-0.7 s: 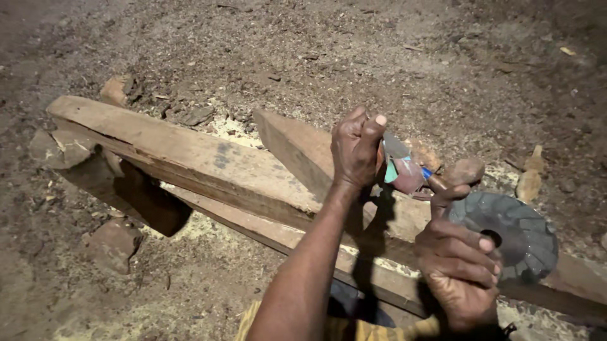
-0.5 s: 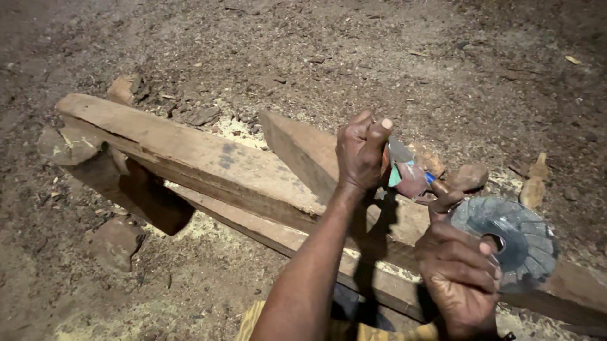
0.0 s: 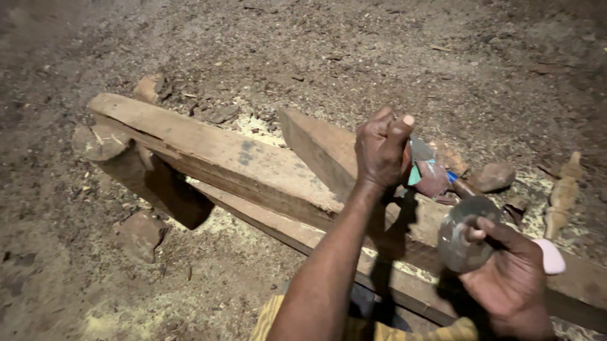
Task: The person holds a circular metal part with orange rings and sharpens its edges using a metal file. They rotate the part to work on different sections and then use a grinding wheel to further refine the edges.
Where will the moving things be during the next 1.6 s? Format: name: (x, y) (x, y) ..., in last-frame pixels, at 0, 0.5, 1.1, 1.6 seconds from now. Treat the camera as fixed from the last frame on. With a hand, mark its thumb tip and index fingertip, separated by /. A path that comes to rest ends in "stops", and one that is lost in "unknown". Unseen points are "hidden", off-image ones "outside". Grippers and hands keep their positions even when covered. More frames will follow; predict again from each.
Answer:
grey grinding disc: (469, 234) (462, 226) (438, 222) (457, 225)
left hand: (406, 115)/(395, 142) (415, 119)/(403, 140) (412, 134)/(413, 132) (418, 125)/(409, 139)
right hand: (487, 221)/(471, 209) (459, 201)/(456, 185) (431, 203)/(432, 189) (452, 205)/(450, 192)

